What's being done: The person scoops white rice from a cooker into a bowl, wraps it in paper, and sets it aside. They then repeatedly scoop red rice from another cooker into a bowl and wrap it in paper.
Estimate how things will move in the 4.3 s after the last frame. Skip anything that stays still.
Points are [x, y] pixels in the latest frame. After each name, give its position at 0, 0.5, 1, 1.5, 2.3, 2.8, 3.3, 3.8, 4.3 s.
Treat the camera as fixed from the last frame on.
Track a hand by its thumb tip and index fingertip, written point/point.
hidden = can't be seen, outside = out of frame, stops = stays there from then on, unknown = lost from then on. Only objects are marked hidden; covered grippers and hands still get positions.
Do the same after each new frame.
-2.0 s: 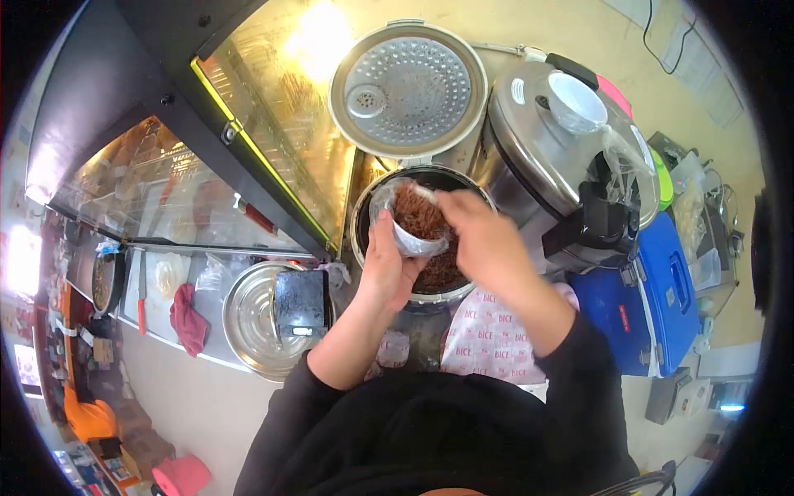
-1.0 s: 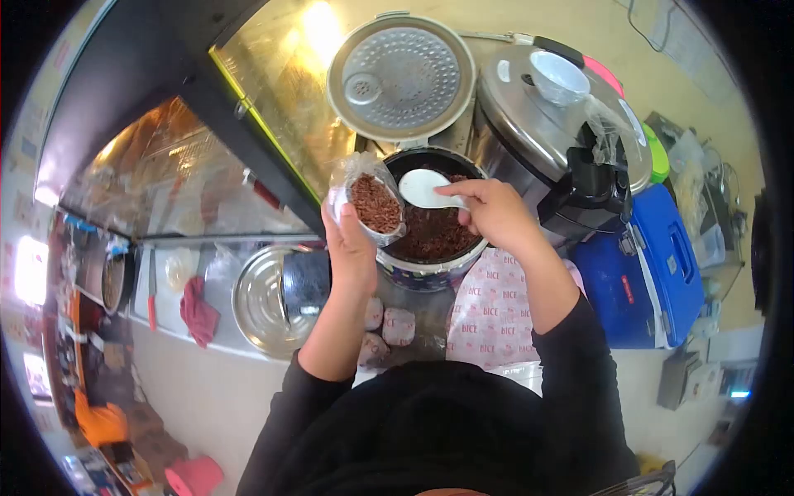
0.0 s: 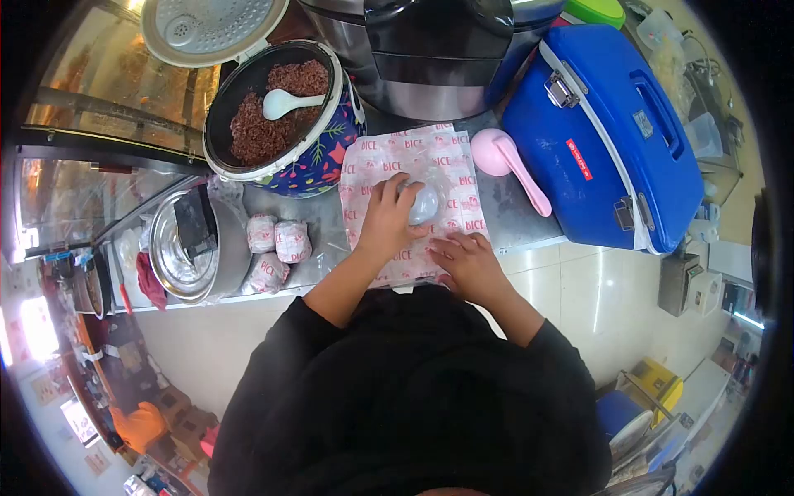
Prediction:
small white bowl lined with plastic: [418, 202] [345, 222] [318, 217] [318, 217] [318, 217] [318, 217] [318, 217] [318, 217] [341, 213]
pink-printed RICE paper wrapper: [416, 205] [416, 205] [412, 195] [418, 187] [418, 216] [420, 193] [401, 201] [338, 263] [309, 268]
left hand: [423, 226]/[419, 184] [331, 226]/[316, 203] [423, 243]/[434, 218] [421, 207]/[428, 177] [384, 240]/[394, 226] [388, 198]/[390, 183] [376, 185]/[383, 184] [305, 253]/[325, 250] [320, 281]/[301, 264]
right hand: [444, 273]/[436, 257] [441, 270]/[442, 268] [446, 169]/[444, 167] [426, 157]/[427, 144] [456, 239]/[448, 226] [450, 189]/[448, 177] [421, 226]/[417, 198] [361, 275]/[344, 254] [352, 204]/[362, 198]

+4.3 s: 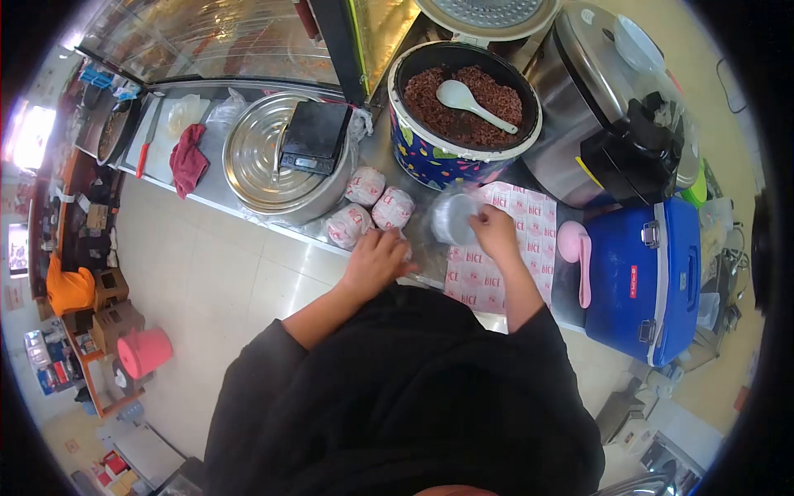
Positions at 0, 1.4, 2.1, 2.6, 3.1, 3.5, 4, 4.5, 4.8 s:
small white bowl lined with plastic: [455, 219] [353, 106] [357, 95] [444, 76] [438, 75] [389, 81] [385, 83] [394, 86] [451, 88]
white rice paddle: [470, 103] [476, 75] [466, 135] [511, 73] [490, 69] [478, 82] [448, 118] [484, 129] [477, 73]
pink-printed RICE paper wrapper: [397, 248] [394, 232] stops
left hand: [409, 266]/[405, 242] [306, 110]/[346, 86] [309, 93]/[356, 72] [427, 56]/[431, 60] [411, 46]/[437, 54] [355, 66]/[366, 59] [338, 71]/[375, 62] [354, 71]/[368, 63] [406, 65]/[429, 64]
right hand: [471, 218]/[477, 219] [487, 81]/[490, 84] [467, 134]/[462, 136] [530, 81]/[517, 66] [522, 68]/[508, 59] [491, 89]/[494, 92] [468, 119]/[468, 120] [491, 120]/[480, 115] [519, 109]/[502, 68]

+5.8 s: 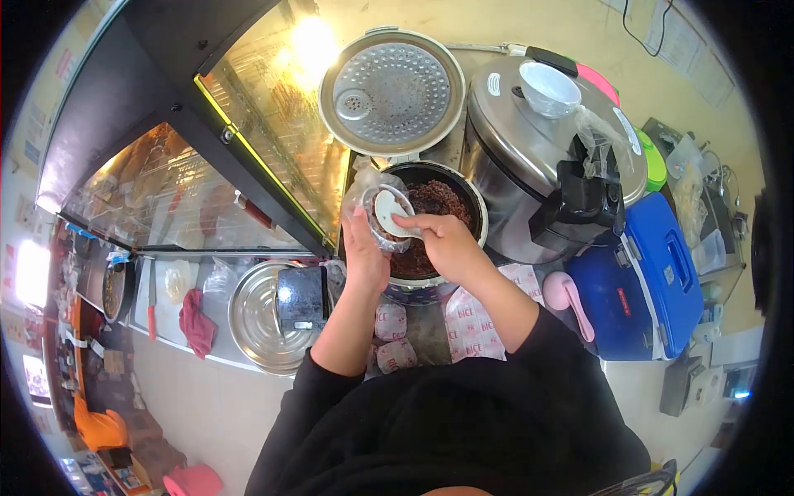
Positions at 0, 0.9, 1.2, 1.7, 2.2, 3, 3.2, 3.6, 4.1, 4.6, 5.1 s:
small white bowl lined with plastic: [387, 216] [490, 309] [507, 336] [492, 325] [429, 324] [425, 330] stops
white rice paddle: [397, 217] [452, 233] stops
pink-printed RICE paper wrapper: [490, 320] [490, 320] [490, 320] [490, 320] [490, 320] [497, 322] [494, 316] [500, 309] [510, 321] [508, 334] [505, 323]
left hand: [353, 207]/[373, 192] [502, 311]/[494, 299] [514, 352]/[524, 326] [509, 335]/[489, 314] [451, 334]/[431, 317] [525, 371]/[533, 360] [516, 356]/[526, 336] [516, 335]/[510, 307] [515, 328]/[510, 295] [492, 358]/[502, 345] [490, 330]/[488, 322]
right hand: [425, 228]/[397, 219] [531, 382]/[527, 365] [526, 382]/[525, 368] [529, 377]/[529, 375] [526, 377]/[528, 373] [525, 325]/[525, 323] [529, 295]/[528, 286] [524, 294]/[525, 289] [547, 320]/[541, 316] [542, 345]/[533, 340] [529, 321]/[530, 310]

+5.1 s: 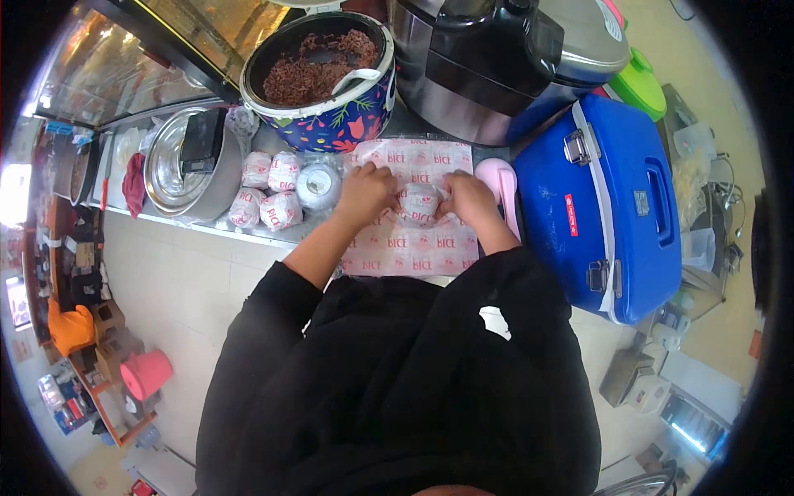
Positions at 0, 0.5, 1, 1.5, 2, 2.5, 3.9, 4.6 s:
small white bowl lined with plastic: [318, 186] [318, 186] [318, 186] [318, 186] [317, 177] [242, 152] [229, 71] [212, 74]
white rice paddle: [355, 77] [355, 77] [355, 77] [355, 77] [355, 77] [354, 27] [345, 54] [321, 44]
pink-printed RICE paper wrapper: [419, 203] [414, 195] [336, 210] [253, 176] [260, 179] stops
left hand: [392, 201]/[391, 191] [399, 197]/[408, 196] [306, 179]/[320, 182] [279, 166]/[258, 154] [330, 211]/[330, 171] [230, 177]/[248, 131] [200, 57]/[222, 53] [169, 77]/[201, 59]
right hand: [447, 207]/[451, 194] [435, 211]/[432, 184] [358, 223]/[339, 187] [415, 305]/[399, 273] [273, 40]/[290, 46] [352, 26]/[360, 28] [322, 40]/[326, 47] [322, 39]/[324, 40]

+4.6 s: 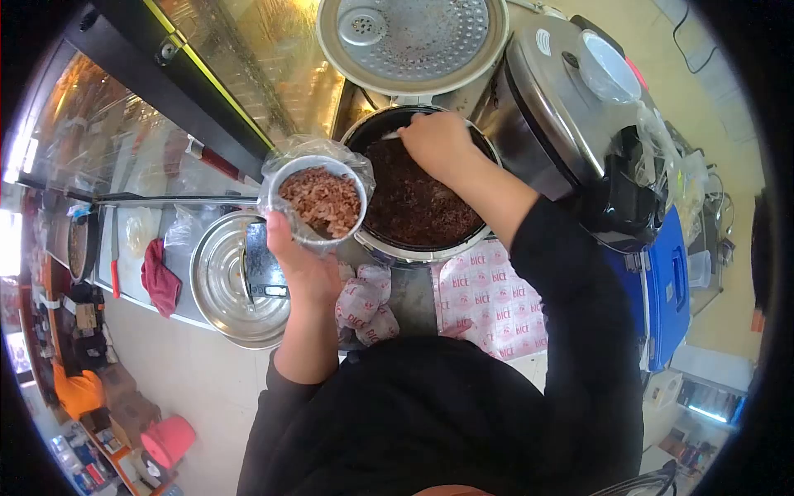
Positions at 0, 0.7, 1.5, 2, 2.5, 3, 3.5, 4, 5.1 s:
small white bowl lined with plastic: [318, 200] [323, 194] [400, 172] [385, 170] [355, 174] [465, 300] [504, 308] [455, 300] [412, 302]
white rice paddle: [396, 134] [415, 208] [413, 160] [431, 147] [428, 151] [457, 190] stops
left hand: [263, 210]/[295, 174] [264, 201]/[305, 169] [362, 160]/[384, 151] [335, 159]/[377, 141] [312, 169]/[323, 142] [439, 286]/[464, 271] [499, 329]/[521, 304] [465, 314]/[448, 289] [508, 326]/[523, 309]
right hand: [419, 142]/[415, 139] [427, 211]/[418, 216] [461, 226]/[434, 172] [482, 183]/[453, 137] [485, 176]/[446, 162] [520, 330]/[515, 323] [522, 361]/[520, 348] [519, 358]/[519, 358] [527, 261]/[528, 258]

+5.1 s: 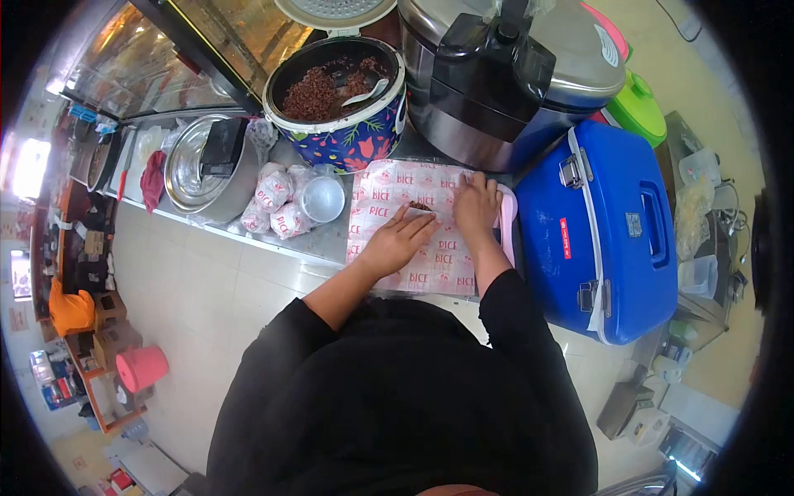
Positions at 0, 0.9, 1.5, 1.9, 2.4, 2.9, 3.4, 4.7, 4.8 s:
small white bowl lined with plastic: [321, 198] [321, 198] [321, 198] [321, 198] [321, 198] [320, 201] [414, 215] [227, 110] [228, 103]
white rice paddle: [365, 94] [365, 94] [365, 94] [365, 94] [365, 94] [365, 94] [365, 94] [306, 78] [317, 83]
pink-printed RICE paper wrapper: [419, 211] [424, 222] [420, 222] [419, 224] [367, 229] [298, 257] [319, 260] [272, 163] [272, 163]
left hand: [418, 242]/[434, 223] [393, 224]/[403, 210] [395, 217]/[403, 199] [394, 227]/[396, 221] [354, 196]/[361, 205] [295, 241]/[296, 236] [320, 278]/[329, 253] [192, 113]/[232, 98] [193, 108]/[234, 91]
right hand: [458, 186]/[461, 185] [464, 249]/[445, 242] [449, 225]/[456, 212] [438, 243]/[438, 234] [381, 249]/[374, 218] [333, 194]/[339, 181] [421, 212]/[425, 195] [312, 76]/[314, 76] [325, 81]/[328, 82]

